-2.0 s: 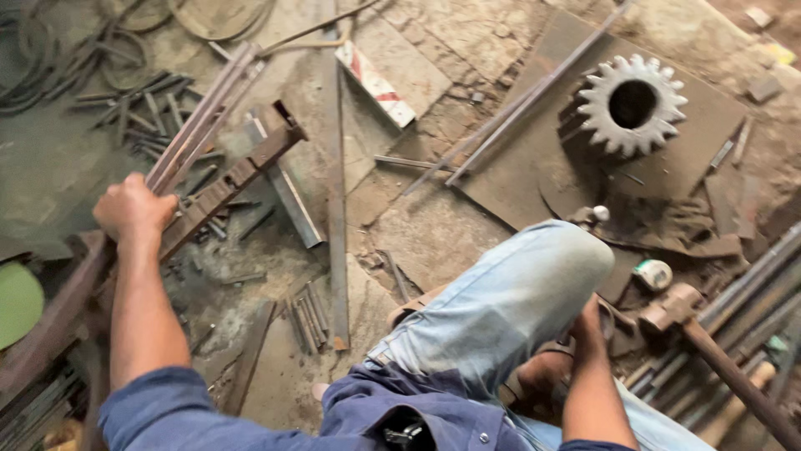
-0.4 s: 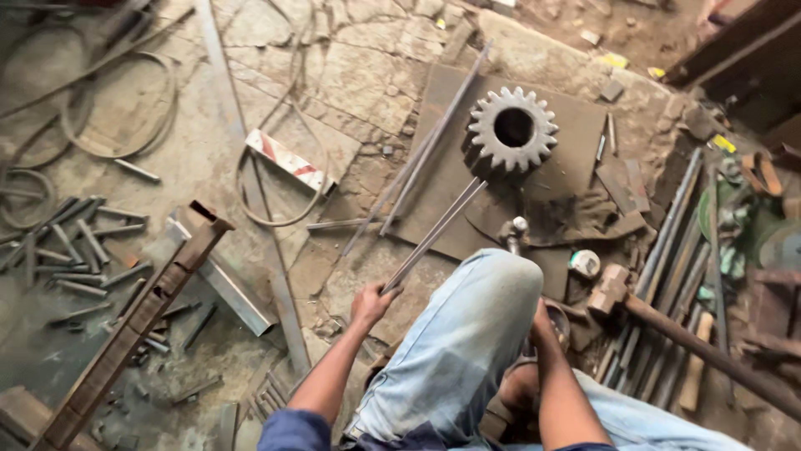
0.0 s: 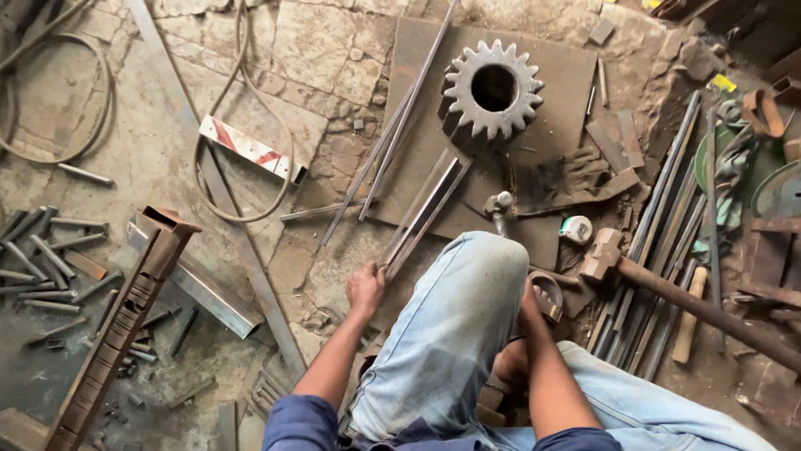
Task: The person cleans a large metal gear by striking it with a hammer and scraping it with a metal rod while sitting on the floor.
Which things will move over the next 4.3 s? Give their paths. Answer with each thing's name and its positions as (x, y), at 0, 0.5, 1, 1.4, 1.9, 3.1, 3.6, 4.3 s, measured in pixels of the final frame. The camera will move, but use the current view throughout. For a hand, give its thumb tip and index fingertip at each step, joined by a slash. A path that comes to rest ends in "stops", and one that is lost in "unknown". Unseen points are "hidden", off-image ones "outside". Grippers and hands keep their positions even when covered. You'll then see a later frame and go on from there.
bundle of thin metal rods: (390, 261) (485, 141) stops
thin square metal rod: hidden (442, 167) (562, 68) (590, 51) (585, 48) (505, 100) (539, 87) (580, 49)
small metal-handled hammer: (501, 225) (501, 239) (506, 235) hidden hidden (549, 124) (539, 168) (535, 193)
left hand: (387, 269)/(377, 272) (444, 179)/(444, 171) (543, 110)/(567, 111) (586, 87)/(613, 100) (589, 67)/(600, 111) (455, 204)/(446, 206) (532, 111)/(549, 122) (580, 80)/(603, 113)
right hand: (502, 273)/(510, 268) (504, 282)/(500, 279) (503, 280)/(503, 272) (504, 282)/(500, 278) (500, 286)/(498, 283) (544, 156)/(544, 169) (538, 185)/(542, 196) (537, 201)/(526, 217)

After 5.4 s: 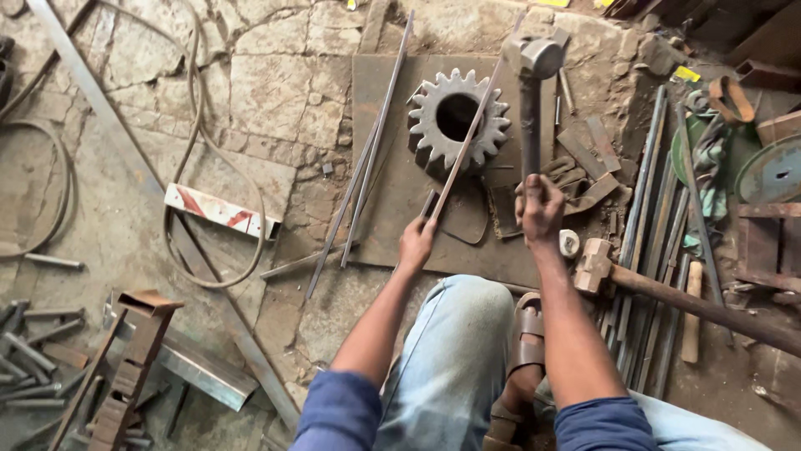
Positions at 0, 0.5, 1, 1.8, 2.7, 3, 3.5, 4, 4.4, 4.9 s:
thin square metal rod: (472, 132) (443, 184) (434, 197) (528, 41) (443, 200) (438, 203) (442, 200) (468, 110) (520, 48) outside
small metal-handled hammer: (531, 125) (567, 95) (514, 126) (514, 181) (747, 70) (537, 139) (564, 111) (666, 139) outside outside
left hand: (432, 222)/(429, 226) (400, 275)/(403, 284) (388, 288)/(386, 306) (457, 148)/(465, 162) (393, 281)/(390, 298) (386, 288)/(383, 308) (388, 284)/(378, 286) (423, 217)/(423, 230) outside/(545, 18) outside
right hand: (532, 180)/(518, 196) (565, 147)/(543, 166) (515, 145)/(511, 167) (511, 206)/(509, 226) (698, 123)/(652, 117) (539, 157)/(531, 182) (551, 150)/(544, 174) (665, 170)/(622, 177) outside outside

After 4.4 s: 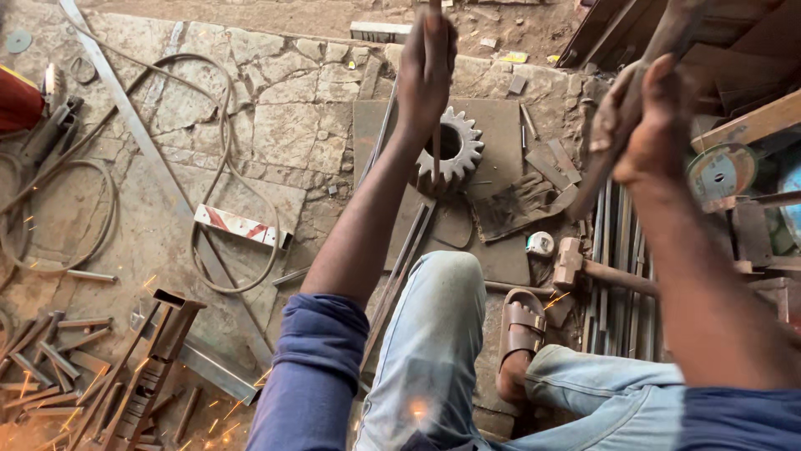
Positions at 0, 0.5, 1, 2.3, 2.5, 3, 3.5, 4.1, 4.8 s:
thin square metal rod: (434, 63) outside outside (465, 99) (464, 130) (487, 113) (491, 112) (467, 148) (431, 209)
small metal-handled hammer: (638, 94) (748, 55) outside (512, 281) (495, 299) (491, 314) (487, 294) (514, 174) (549, 95)
left hand: (435, 23)/(448, 45) outside/(505, 11) outside/(497, 27) (486, 92)/(482, 79) (482, 153)/(477, 143) (487, 130)/(514, 132) (486, 124)/(505, 141) (425, 220)/(423, 223) (383, 284)/(377, 292)
right hand: (671, 67)/(623, 108) (749, 50)/(703, 91) outside (508, 251)/(503, 273) (490, 268)/(487, 291) (481, 287)/(480, 302) (492, 305)/(462, 311) (510, 202)/(498, 209) (538, 119)/(521, 136)

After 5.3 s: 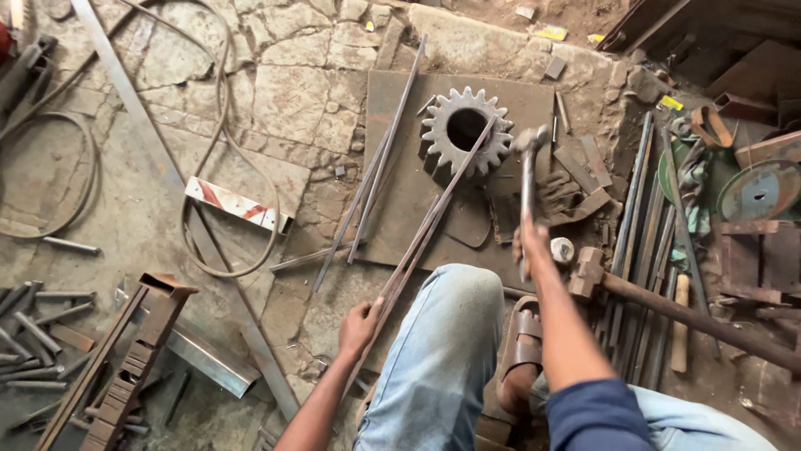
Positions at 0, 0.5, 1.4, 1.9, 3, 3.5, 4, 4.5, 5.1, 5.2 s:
thin square metal rod: (434, 213) (398, 136) (403, 147) stops
thin square metal rod: hidden hidden (393, 307) (436, 232) (458, 187) (546, 93) (548, 93) (535, 100) (489, 129) (490, 128)
small metal-handled hammer: (527, 198) (500, 253) (500, 258) (510, 257) (516, 244) (514, 258) (513, 266) (510, 266) (591, 146) (528, 162)
left hand: (381, 300)/(375, 310) (378, 225)/(362, 215) (378, 317)/(374, 316) (409, 273)/(408, 275) (453, 212)/(453, 201) (538, 143)/(562, 140) (545, 116)/(571, 135) (524, 132)/(550, 156) (458, 216)/(457, 229) (457, 219)/(455, 233)
right hand: (527, 211)/(518, 236) (494, 294)/(491, 305) (500, 308)/(506, 308) (510, 281)/(507, 298) (517, 260)/(515, 280) (513, 276)/(507, 296) (509, 278)/(504, 295) (509, 282)/(502, 303) (560, 193)/(542, 197) (531, 191)/(524, 204)

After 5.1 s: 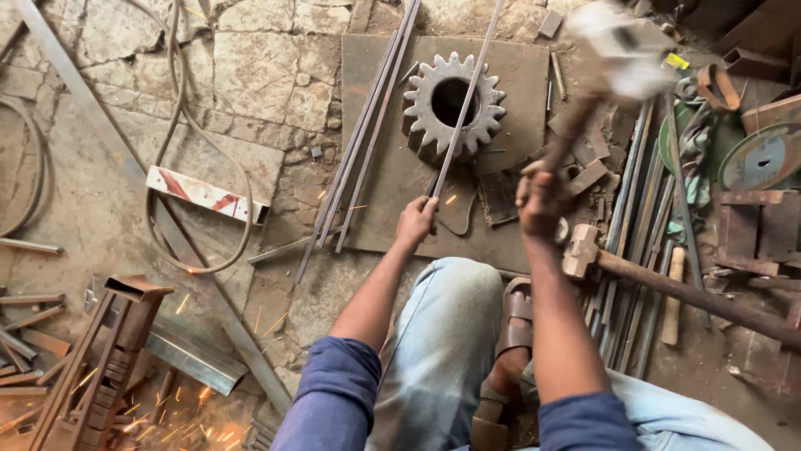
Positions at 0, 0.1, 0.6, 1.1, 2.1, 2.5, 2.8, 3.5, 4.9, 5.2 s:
thin square metal rod: (467, 103) (467, 102) (488, 104) (522, 74) (445, 139) (429, 166) (424, 175) (451, 52) (434, 177) (435, 168)
small metal-handled hammer: (576, 125) (509, 140) (498, 180) (500, 199) (525, 97) (499, 124) (563, 32) (520, 171) (558, 87) (552, 74)
left hand: (436, 198)/(436, 212) (435, 202)/(435, 216) (481, 158)/(490, 169) (519, 110)/(550, 123) (401, 240)/(400, 248) (383, 271)/(384, 280) (375, 277)/(375, 291) (423, 180)/(425, 174) (381, 264)/(384, 282) (380, 257)/(378, 270)
right hand: (543, 178)/(524, 180) (512, 173)/(505, 185) (500, 195)/(504, 214) (502, 202)/(497, 228) (516, 152)/(508, 172) (505, 150)/(501, 176) (541, 89)/(521, 110) (525, 195)/(525, 211) (549, 120)/(536, 146) (538, 117)/(533, 142)

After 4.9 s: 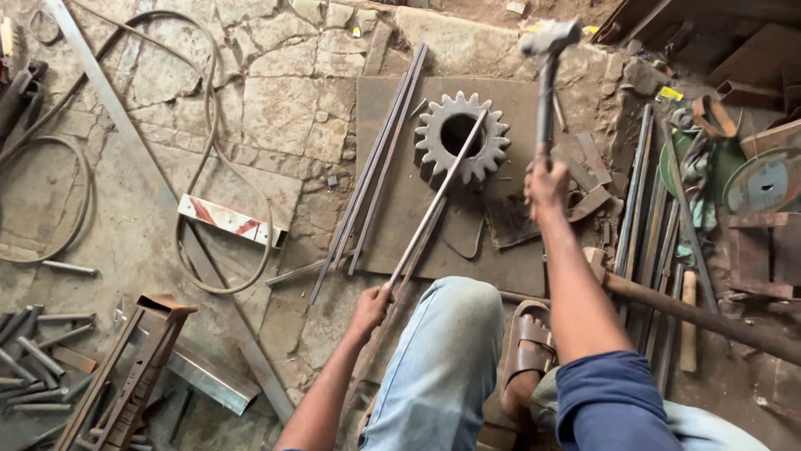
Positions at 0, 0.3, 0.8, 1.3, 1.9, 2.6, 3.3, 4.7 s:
thin square metal rod: (437, 200) (437, 192) (450, 106) outside outside outside (510, 116) (487, 121)
small metal-handled hammer: (546, 113) (539, 102) (598, 149) (790, 137) outside outside (516, 291) (505, 261)
left hand: (388, 284)/(392, 303) (388, 277)/(386, 290) (410, 220)/(411, 233) outside/(547, 28) outside/(568, 38) outside/(565, 45) (530, 117)/(528, 94) (481, 150)/(498, 162)
right hand: (540, 143)/(530, 167) (529, 140)/(527, 163) (597, 189)/(564, 190) outside/(747, 136) outside outside (513, 251)/(508, 270) (492, 294)/(472, 303)

